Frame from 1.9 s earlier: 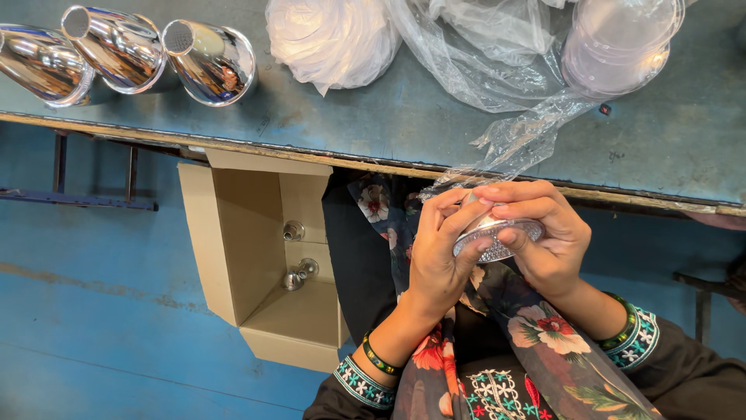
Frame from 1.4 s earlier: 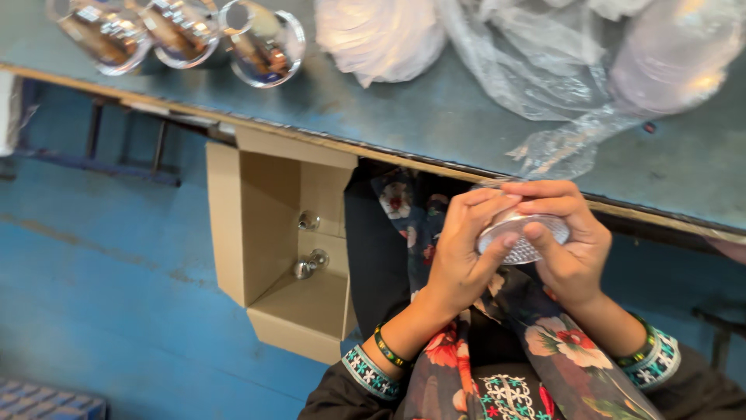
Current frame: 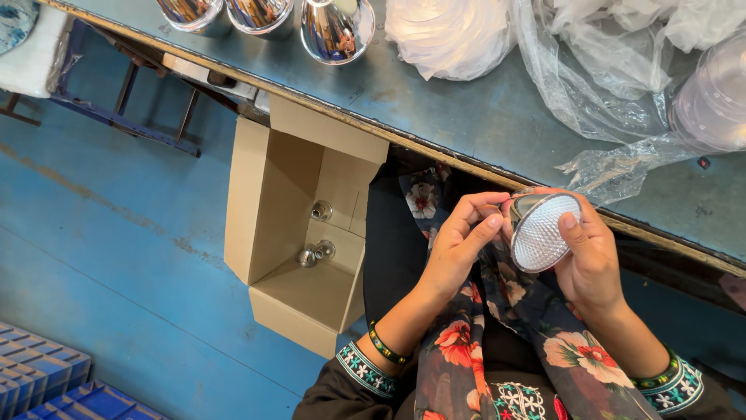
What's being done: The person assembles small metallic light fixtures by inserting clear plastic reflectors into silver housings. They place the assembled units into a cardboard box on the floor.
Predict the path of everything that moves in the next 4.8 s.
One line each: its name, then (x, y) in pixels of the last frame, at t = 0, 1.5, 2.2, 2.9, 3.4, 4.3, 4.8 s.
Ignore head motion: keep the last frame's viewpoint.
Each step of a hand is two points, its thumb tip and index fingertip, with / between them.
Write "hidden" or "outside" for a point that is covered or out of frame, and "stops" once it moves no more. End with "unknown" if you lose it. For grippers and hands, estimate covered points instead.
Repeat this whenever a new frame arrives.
silver cone reflector with clear lens: (542, 229) (354, 216) (418, 229) (408, 246) (414, 264) (419, 200) (403, 193)
silver cone reflector with clear lens: (336, 26) (334, 28) (365, 171) (393, 203) (409, 213) (423, 213) (447, 235)
left hand: (495, 218)/(505, 197) (282, 214)/(298, 197) (341, 221)/(364, 217) (374, 248)/(337, 192) (362, 239)/(370, 214) (386, 189)/(378, 192) (358, 164)/(353, 173)
right hand: (568, 214)/(542, 192) (323, 73)/outside (352, 220)/(317, 130) (362, 220)/(355, 185) (376, 215)/(373, 197) (364, 213)/(369, 191) (391, 221)/(390, 210)

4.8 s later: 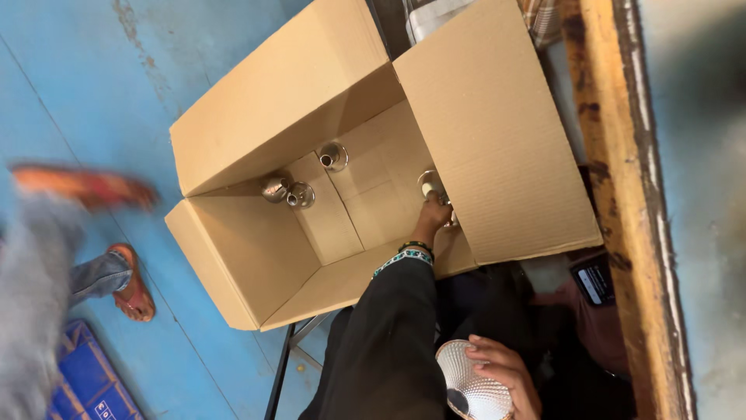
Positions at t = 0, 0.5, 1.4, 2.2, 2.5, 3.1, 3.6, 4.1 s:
silver cone reflector with clear lens: (432, 187) (357, 170) stops
silver cone reflector with clear lens: (472, 380) (474, 354) hidden (409, 181) stops
left hand: (467, 186)/(441, 169) (446, 183)/(444, 179) (444, 190)/(417, 178) (437, 194)/(415, 175) (397, 171)/(387, 158) unknown
right hand: (474, 402)/(478, 365) (461, 395)/(483, 339) (442, 310)/(466, 284) (450, 318)/(456, 302) (468, 343)/(470, 332) (477, 372)/(479, 367) (476, 381)/(478, 378) (457, 358)/(458, 354)

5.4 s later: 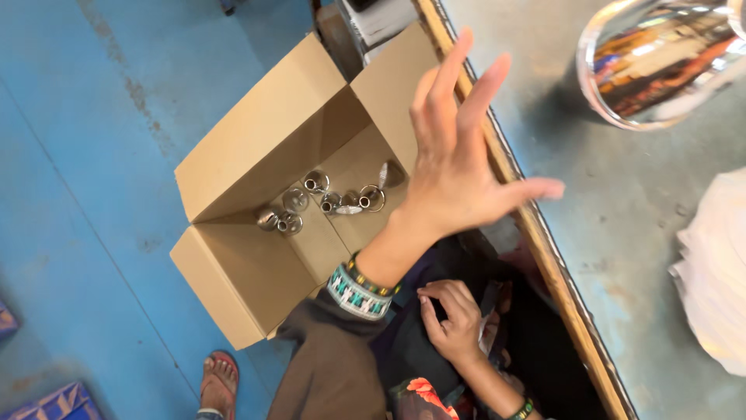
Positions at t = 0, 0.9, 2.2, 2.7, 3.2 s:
silver cone reflector with clear lens: (659, 61) (316, 171) (365, 197) (303, 221) (303, 221)
left hand: (550, 188)/(484, 74) (340, 173)/(294, 150) (378, 219)/(379, 206) (381, 249)/(380, 240) (460, 272)/(458, 252)
right hand: (425, 295)/(424, 291) (419, 276)/(418, 273) (417, 261)/(415, 256) (461, 292)/(462, 287) (518, 378)/(513, 367)

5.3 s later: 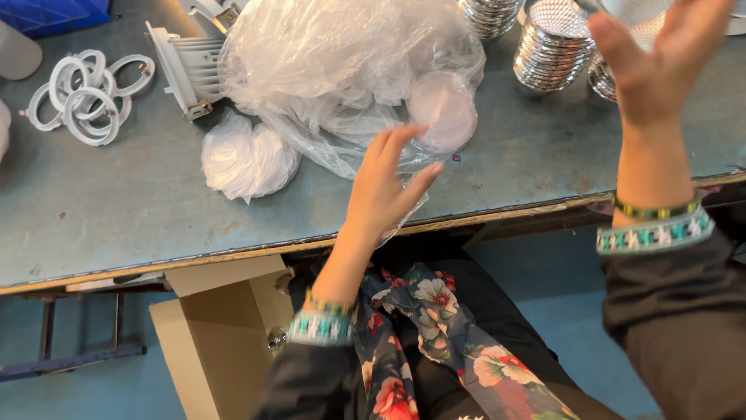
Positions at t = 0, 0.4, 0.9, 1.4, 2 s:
silver dimpled cone reflector: hidden (534, 141) (545, 143) (453, 205) (423, 239)
clear plastic lens disc: hidden hidden hidden (379, 244) (395, 262)
left hand: (434, 174)/(419, 135) (462, 127)/(463, 62) (475, 125)/(474, 53) (389, 268)/(363, 198) (424, 297)/(382, 237)

